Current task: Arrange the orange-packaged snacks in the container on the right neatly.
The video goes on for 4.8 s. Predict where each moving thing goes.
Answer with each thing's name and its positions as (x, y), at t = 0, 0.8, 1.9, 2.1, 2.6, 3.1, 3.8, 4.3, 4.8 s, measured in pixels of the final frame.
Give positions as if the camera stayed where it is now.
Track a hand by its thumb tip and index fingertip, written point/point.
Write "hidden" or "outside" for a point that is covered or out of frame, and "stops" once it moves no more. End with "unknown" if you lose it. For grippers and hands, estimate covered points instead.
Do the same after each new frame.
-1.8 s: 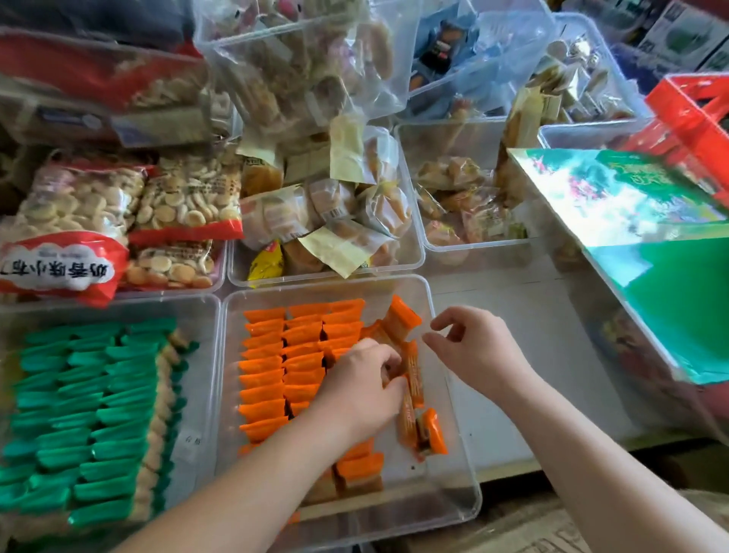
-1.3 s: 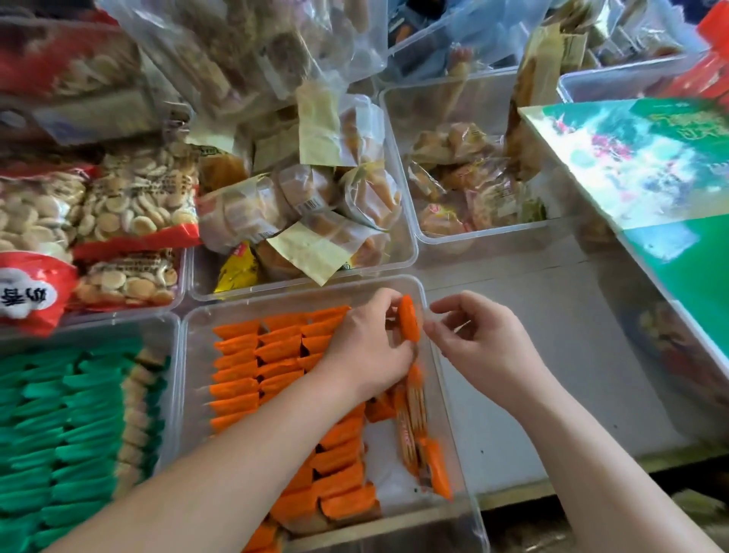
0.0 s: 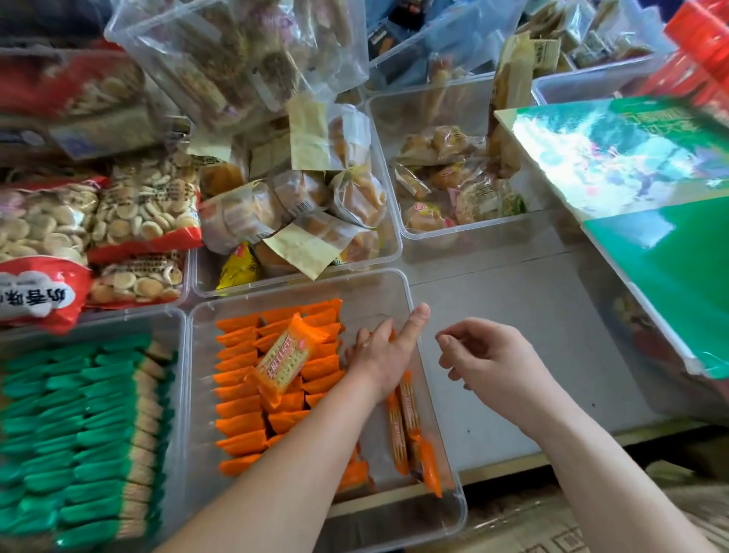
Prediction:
orange snack packet: (285, 358) (285, 358) (301, 355) (292, 347) (313, 390) (305, 399) (346, 391) (358, 324) (356, 314)
orange snack packet: (393, 340) (398, 377) (376, 364) (377, 368) (336, 395) (366, 396) (368, 375) (364, 332) (367, 320)
left hand: (426, 304)/(397, 315) (440, 385)/(416, 367) (299, 371)/(283, 334) (298, 365)/(291, 359) (321, 436)/(326, 395) (303, 439)/(307, 399) (332, 399)/(330, 358) (293, 374)/(292, 345) (336, 393)/(344, 380)
right hand: (444, 336)/(437, 345) (455, 365)/(444, 370) (373, 347)/(383, 342) (374, 343)/(379, 340) (332, 397)/(338, 376) (362, 386)/(391, 363) (338, 385)/(352, 343) (357, 332)/(339, 298) (376, 326)/(387, 304)

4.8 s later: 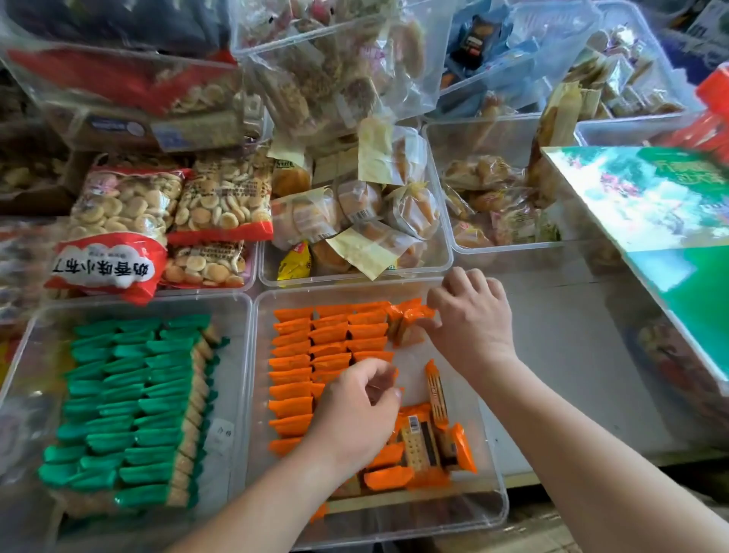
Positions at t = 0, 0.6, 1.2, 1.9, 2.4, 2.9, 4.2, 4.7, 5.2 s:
orange snack packet: (436, 393) (436, 393) (436, 393) (436, 393) (436, 393) (436, 393) (436, 393) (436, 393) (463, 386)
orange snack packet: (420, 445) (420, 445) (420, 445) (420, 445) (429, 456) (438, 468) (451, 460) (460, 442) (466, 445)
left hand: (394, 386)/(401, 374) (413, 355)/(423, 351) (364, 353)/(368, 336) (430, 395)/(432, 384) (465, 386)/(437, 366) (454, 410)/(452, 405) (471, 448)/(452, 383) (483, 456)/(459, 374) (476, 470)/(468, 404)
right hand: (425, 331)/(439, 311) (433, 325)/(430, 316) (409, 335)/(407, 330) (440, 319)/(443, 315) (486, 332)/(484, 319) (476, 327)/(475, 321) (492, 421)/(475, 374) (504, 422)/(470, 354) (474, 384)/(468, 375)

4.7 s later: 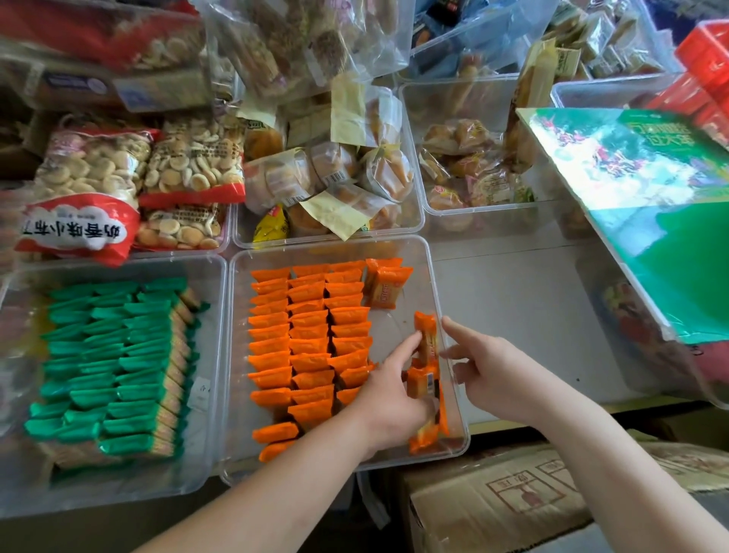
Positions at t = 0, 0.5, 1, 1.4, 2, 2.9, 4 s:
orange snack packet: (426, 339) (429, 339) (445, 309) (413, 328) (436, 314) (455, 293) (414, 311)
orange snack packet: (442, 416) (442, 416) (442, 416) (442, 416) (395, 375) (407, 351) (371, 323)
orange snack packet: (423, 388) (426, 389) (445, 400) (355, 333) (310, 328) stops
orange snack packet: (412, 385) (412, 389) (431, 395) (339, 338) (283, 339) stops
left hand: (443, 400)/(424, 328) (436, 411)/(430, 353) (445, 423)/(452, 387) (373, 347)/(363, 319) (403, 352)/(403, 324) (405, 338)/(411, 326) (355, 342)/(356, 313)
right hand: (463, 368)/(434, 308) (437, 334)/(431, 327) (467, 319)/(462, 308) (428, 329)/(416, 309) (451, 313)/(445, 297) (476, 285)/(478, 266) (426, 308)/(418, 280)

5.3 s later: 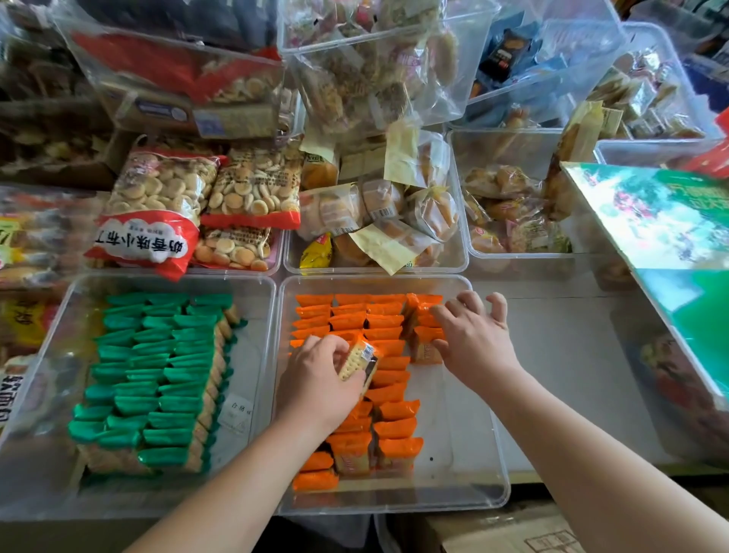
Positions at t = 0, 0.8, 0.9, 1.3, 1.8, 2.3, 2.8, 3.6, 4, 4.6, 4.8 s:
orange snack packet: (358, 360) (379, 380) (382, 376) (417, 363) (450, 361) (451, 361) (444, 381) (432, 354) (428, 362) (425, 367) (425, 371)
orange snack packet: hidden hidden hidden (344, 373) (370, 366) (389, 380) (429, 387) (430, 365) (427, 373) (424, 377) (424, 382)
left hand: (364, 365)/(348, 342) (389, 387)/(389, 362) (386, 388)/(387, 365) (367, 389)/(331, 351) (399, 393)/(374, 358) (392, 385)/(388, 368) (423, 390)/(430, 367) (376, 366)/(379, 339) (374, 367)/(376, 343) (367, 378)/(369, 350) (362, 415)/(368, 385)
right hand: (443, 348)/(443, 322) (390, 347)/(397, 343) (386, 348)/(400, 346) (427, 349)/(428, 325) (462, 353)/(460, 318) (458, 380)/(476, 355) (444, 384)/(447, 375) (444, 377)/(431, 343) (439, 361)/(444, 309) (433, 383)/(441, 328) (439, 378)/(442, 360)

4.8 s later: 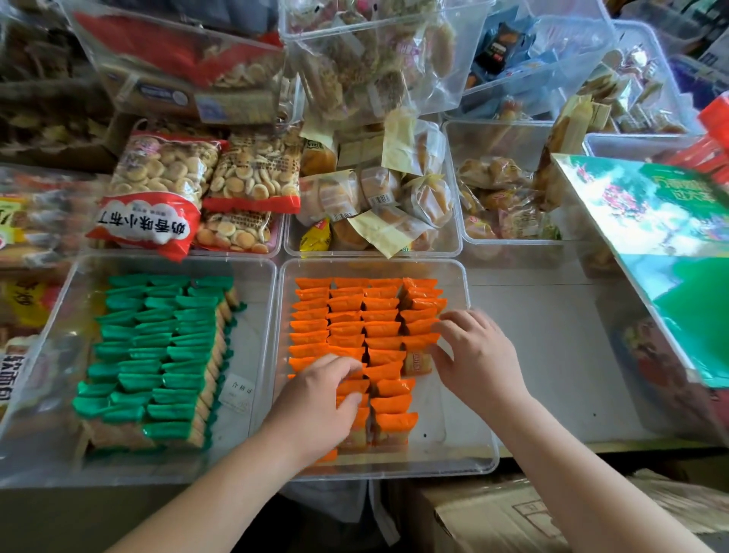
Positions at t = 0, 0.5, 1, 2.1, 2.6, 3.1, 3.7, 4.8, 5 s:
left hand: (359, 388)/(366, 361) (353, 384)/(358, 359) (353, 377)/(356, 348) (308, 424)/(310, 393) (283, 430)/(281, 391) (281, 423)/(279, 396) (331, 426)/(333, 403) (324, 364)/(340, 327) (330, 361)/(337, 331)
right hand: (433, 356)/(436, 338) (411, 316)/(425, 289) (410, 329)/(413, 300) (378, 423)/(372, 380) (301, 456)/(312, 408) (297, 423)/(318, 385) (389, 410)/(390, 388) (365, 363)/(367, 342) (362, 354)/(365, 328)

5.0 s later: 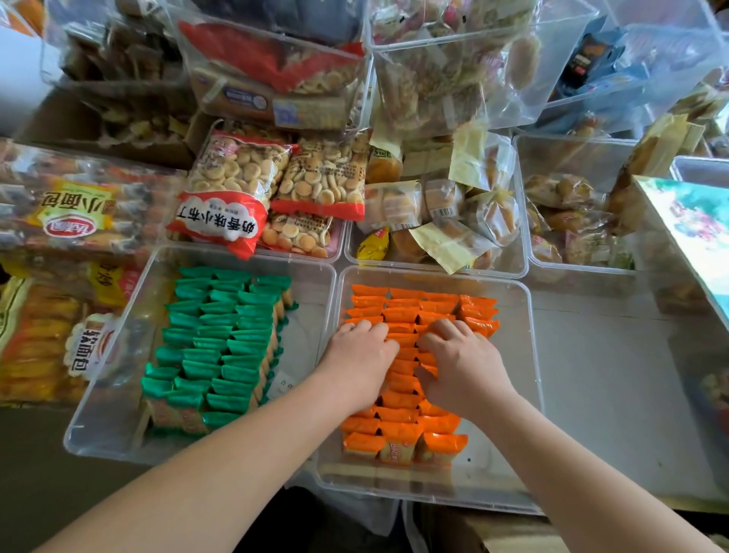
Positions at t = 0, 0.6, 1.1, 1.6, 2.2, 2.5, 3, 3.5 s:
left hand: (381, 373)/(390, 343) (287, 403)/(299, 370) (127, 453)/(148, 430) (145, 403)/(179, 377) (175, 337)/(185, 313) (161, 310)/(183, 287) (108, 349)/(120, 317) (109, 374)/(122, 339)
right hand: (415, 370)/(418, 344) (337, 360)/(347, 345) (196, 437)/(211, 406) (199, 417)/(214, 372) (201, 334)/(218, 289) (188, 327)/(204, 282) (145, 376)/(168, 352) (147, 371)/(159, 357)

